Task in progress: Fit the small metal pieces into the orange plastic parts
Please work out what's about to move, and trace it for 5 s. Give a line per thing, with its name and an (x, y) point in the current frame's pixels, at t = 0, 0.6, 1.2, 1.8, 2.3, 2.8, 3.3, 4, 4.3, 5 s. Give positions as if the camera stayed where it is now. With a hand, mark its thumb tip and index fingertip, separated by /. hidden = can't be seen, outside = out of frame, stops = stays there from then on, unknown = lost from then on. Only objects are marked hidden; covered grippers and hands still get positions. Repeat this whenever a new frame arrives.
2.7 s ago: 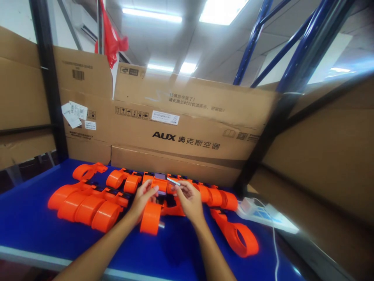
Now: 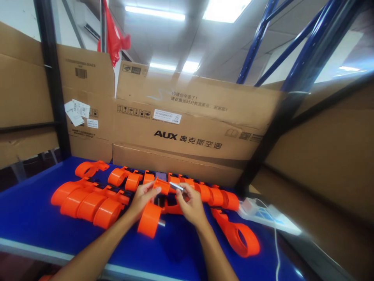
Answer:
orange plastic tape dispenser: (152, 213) (156, 215) (154, 211) (155, 213) (156, 214) (151, 209) (146, 205) (154, 210) (156, 212) (158, 215)
small metal blade: (176, 187) (173, 184) (168, 180) (163, 179) (163, 181) (156, 176) (151, 172) (160, 176) (162, 179) (162, 183)
black plastic roller: hidden hidden hidden hidden hidden hidden hidden (176, 180) (165, 185) (162, 187)
left hand: (161, 187)/(159, 191) (164, 190)/(164, 184) (160, 186)/(159, 184) (161, 188)/(163, 184) (163, 190)/(164, 183) unknown
right hand: (176, 189)/(174, 190) (175, 188)/(173, 185) (179, 185)/(175, 180) (175, 190)/(170, 182) (173, 193)/(168, 182) (160, 202)/(156, 196) (152, 206)/(154, 203) (174, 185)/(174, 178) (168, 190)/(166, 181) (189, 187)/(184, 181)

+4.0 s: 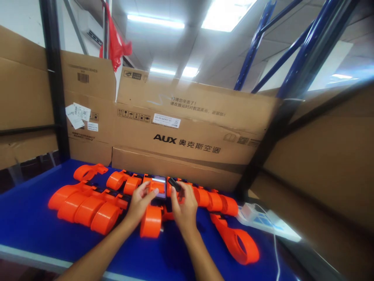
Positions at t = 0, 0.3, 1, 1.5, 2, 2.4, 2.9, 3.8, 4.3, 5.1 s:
orange plastic tape dispenser: (152, 215) (154, 217) (156, 219) (155, 222) (155, 222) (155, 221) (155, 219) (157, 219) (156, 220) (156, 231)
small metal blade: (158, 180) (161, 183) (161, 186) (162, 188) (162, 188) (161, 187) (158, 185) (158, 184) (158, 184) hidden
black plastic roller: (175, 184) (164, 188) (161, 191) (161, 192) (161, 192) (160, 191) (158, 189) (157, 188) (158, 188) hidden
blue plastic side clip: hidden hidden hidden hidden hidden (193, 199) (169, 191) (165, 193) (165, 193) (162, 199)
left hand: (158, 189)/(156, 183) (161, 192)/(161, 186) (165, 196)/(162, 192) (164, 197)/(163, 195) (165, 197)/(163, 194) (164, 196)/(163, 193) (161, 192)/(160, 191) (162, 192)/(160, 193) (162, 193)/(160, 195) (169, 202)/(171, 192)
right hand: (172, 189)/(173, 182) (166, 194)/(165, 184) (188, 191)/(183, 185) (200, 228)/(203, 227) (209, 217)/(208, 216) (185, 197)/(186, 195) (169, 195)/(171, 184) (169, 196)/(168, 196) (169, 196)/(168, 197) (168, 195)/(170, 193)

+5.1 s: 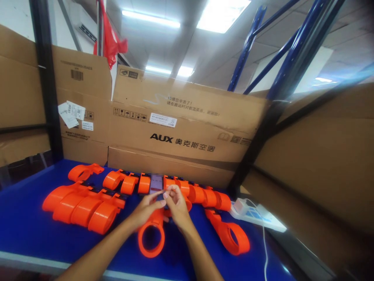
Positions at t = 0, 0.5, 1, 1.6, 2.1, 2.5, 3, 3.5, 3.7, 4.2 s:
orange plastic tape dispenser: (154, 229) (152, 230) (151, 230) (147, 213) (147, 217) (148, 223) (147, 219) (153, 207) (156, 206) (161, 204)
blue plastic side clip: (160, 197) (160, 196) (161, 197) (144, 184) (147, 186) (150, 188) (145, 185) (139, 182) (143, 184) hidden
blue plastic side clip: hidden hidden hidden hidden hidden hidden (165, 190) (169, 185) (176, 185) (165, 192)
left hand: (166, 200)/(168, 190) (164, 200)/(168, 196) (164, 200)/(169, 197) (145, 180)/(151, 186) (148, 180)/(156, 186) (151, 183)/(160, 189) (144, 181)/(157, 185) (138, 178)/(154, 180) (145, 181)/(149, 177) (153, 191)/(150, 179)
right hand: (165, 193)/(167, 192) (166, 193)/(166, 193) (164, 194)/(169, 198) (185, 196)/(190, 209) (192, 232)/(201, 242) (192, 214)/(199, 224) (168, 186)/(168, 193) (173, 182)/(171, 178) (176, 186)/(173, 178) (163, 196)/(162, 186)

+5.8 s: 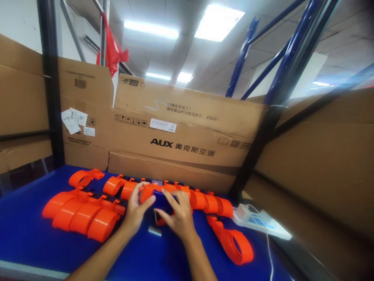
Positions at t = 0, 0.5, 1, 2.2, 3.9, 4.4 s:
orange plastic tape dispenser: (155, 198) (154, 197) (164, 220) (219, 225) (213, 236) (213, 236)
orange plastic tape dispenser: (85, 178) (85, 178) (85, 178) (85, 178) hidden (158, 200)

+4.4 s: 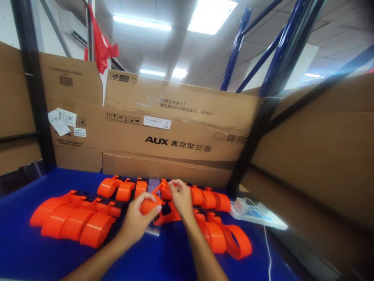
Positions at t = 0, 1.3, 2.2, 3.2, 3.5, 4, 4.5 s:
orange plastic tape dispenser: (154, 201) (143, 208) (142, 210) (144, 212) (145, 213) (146, 215) (145, 218)
small metal blade: (153, 231) (153, 231) (156, 251) (165, 190) (171, 191) (169, 188) (167, 190)
left hand: (158, 205)/(155, 202) (143, 185)/(143, 185) (144, 187)/(143, 188) (146, 188)/(146, 189) (148, 190)/(147, 189) (149, 191)/(150, 191) (149, 191)/(148, 193)
right hand: (169, 181)/(169, 184) (154, 234)/(150, 232) (166, 243)/(157, 244) (167, 187)/(168, 188) (170, 188)/(172, 190) (167, 188)/(166, 188) (165, 191)/(164, 190)

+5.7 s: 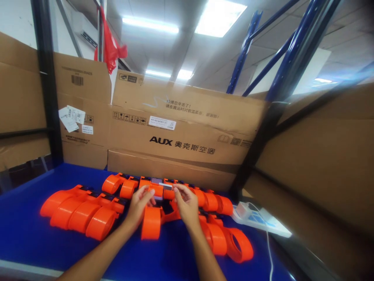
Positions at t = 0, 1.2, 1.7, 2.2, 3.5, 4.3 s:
orange plastic tape dispenser: (152, 215) (147, 212) (143, 207) (139, 202) (155, 218) (154, 221)
small metal blade: (166, 185) (155, 181) (149, 177) (143, 173) (160, 186) (157, 187)
right hand: (174, 188)/(173, 185) (169, 193)/(164, 184) (147, 207)/(149, 201) (148, 211)/(149, 206) (166, 193)/(164, 184) (185, 191)/(181, 189)

